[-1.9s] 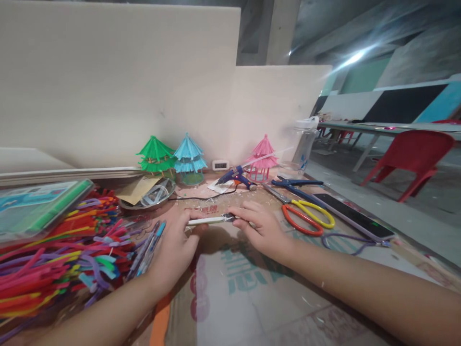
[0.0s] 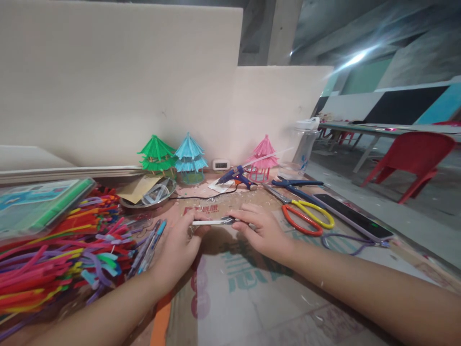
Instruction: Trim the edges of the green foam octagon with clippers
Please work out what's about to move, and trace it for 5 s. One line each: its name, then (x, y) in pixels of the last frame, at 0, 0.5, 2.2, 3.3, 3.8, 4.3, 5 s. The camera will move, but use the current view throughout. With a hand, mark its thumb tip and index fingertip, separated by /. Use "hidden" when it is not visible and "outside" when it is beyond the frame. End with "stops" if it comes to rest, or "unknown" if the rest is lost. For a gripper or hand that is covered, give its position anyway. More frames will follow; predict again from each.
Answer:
small metal clippers: (232, 221) (232, 221) (243, 212) (234, 209) (232, 213) stops
right hand: (232, 223)/(222, 216) (233, 222)/(224, 218) (231, 213)/(231, 218) (236, 212)/(226, 208) (234, 214)/(226, 210) (234, 215)/(227, 212) (234, 219)/(226, 213)

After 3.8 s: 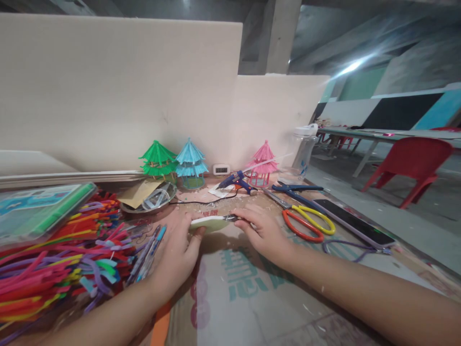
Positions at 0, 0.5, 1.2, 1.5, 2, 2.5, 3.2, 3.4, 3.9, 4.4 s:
light green foam octagon: (210, 224) (212, 225) (213, 227) (213, 227) (212, 226) (214, 227) (214, 231) (214, 233) (213, 225) (214, 229)
small metal clippers: (233, 218) (235, 219) (233, 221) (233, 222) (235, 218) (233, 222) (242, 222) (242, 222) (234, 222) (233, 226)
left hand: (203, 229)/(204, 220) (205, 229)/(205, 221) (205, 228)/(209, 226) (205, 229)/(209, 227) (205, 228)/(208, 221) (205, 230)/(209, 228) (211, 230)/(208, 225) (212, 230)/(211, 224) (197, 234)/(208, 224) (193, 240)/(208, 228)

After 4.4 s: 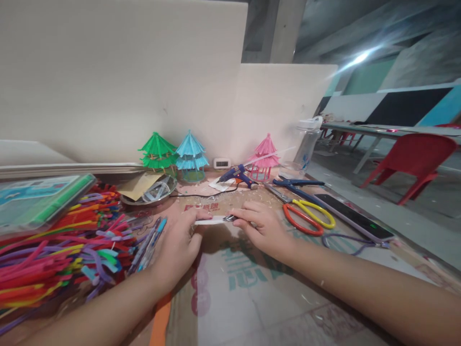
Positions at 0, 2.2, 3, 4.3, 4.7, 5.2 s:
small metal clippers: (233, 218) (234, 215) (235, 215) (239, 207) (236, 212) (234, 215)
left hand: (193, 232)/(208, 221) (204, 224)/(209, 220) (205, 222)/(207, 219) (208, 220)/(205, 216) (206, 222)/(210, 219) (207, 224)/(211, 221)
right hand: (234, 220)/(225, 216) (234, 218)/(226, 212) (233, 216)/(227, 211) (239, 210)/(230, 203) (236, 214)/(230, 209) (234, 218)/(229, 212)

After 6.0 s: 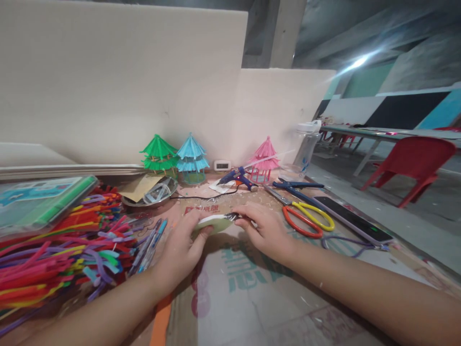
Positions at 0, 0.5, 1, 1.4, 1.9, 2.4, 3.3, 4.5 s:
small metal clippers: (235, 217) (234, 216) (237, 212) (233, 219) (242, 205) (242, 219) (234, 220) (233, 221)
left hand: (207, 226)/(214, 222) (207, 225)/(212, 224) (206, 224)/(210, 218) (207, 227)/(214, 223) (207, 222)/(208, 215) (209, 225)/(210, 220) (195, 230)/(210, 218) (196, 230)/(211, 221)
right hand: (235, 219)/(229, 215) (234, 220)/(228, 213) (237, 215)/(231, 211) (233, 222)/(227, 216) (239, 212)/(233, 205) (233, 222)/(229, 217) stops

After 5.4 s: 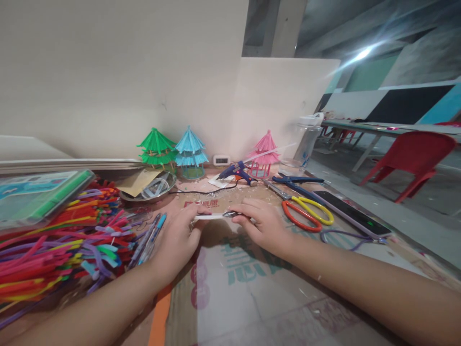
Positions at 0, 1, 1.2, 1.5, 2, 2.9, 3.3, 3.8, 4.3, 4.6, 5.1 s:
small metal clippers: (233, 214) (235, 212) (232, 215) (231, 218) (231, 217) (231, 218) (233, 213) (240, 210) (243, 211) (239, 207) (233, 212)
left hand: (196, 224)/(210, 216) (201, 222)/(210, 216) (196, 225)/(210, 216) (194, 227)/(210, 217) (195, 226)/(210, 217) (196, 228)/(210, 220) (203, 222)/(212, 217) (208, 217)/(206, 210) (211, 219)/(213, 212) (205, 219)/(210, 215) (203, 219)/(208, 214)
right hand: (232, 216)/(226, 212) (233, 214)/(226, 210) (231, 217)/(226, 212) (232, 219)/(226, 216) (231, 219)/(226, 215) (230, 220)/(224, 216) (232, 216)/(225, 211) (230, 214)/(228, 213) (231, 212)/(230, 210) (241, 212)/(228, 204) (235, 215)/(227, 208)

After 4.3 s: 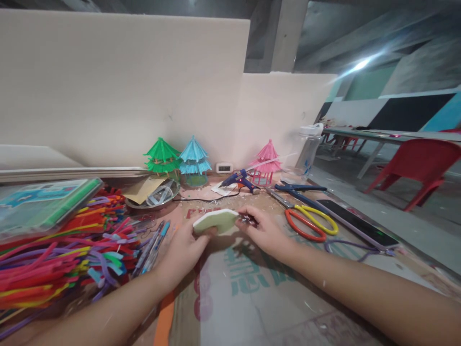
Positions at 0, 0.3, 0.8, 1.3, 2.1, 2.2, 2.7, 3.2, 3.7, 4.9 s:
small metal clippers: (247, 219) (243, 216) (237, 220) stops
right hand: (235, 220)/(234, 218) (246, 220)/(232, 212) (239, 223)/(231, 216) (240, 222)/(232, 215) (238, 224)/(231, 218) stops

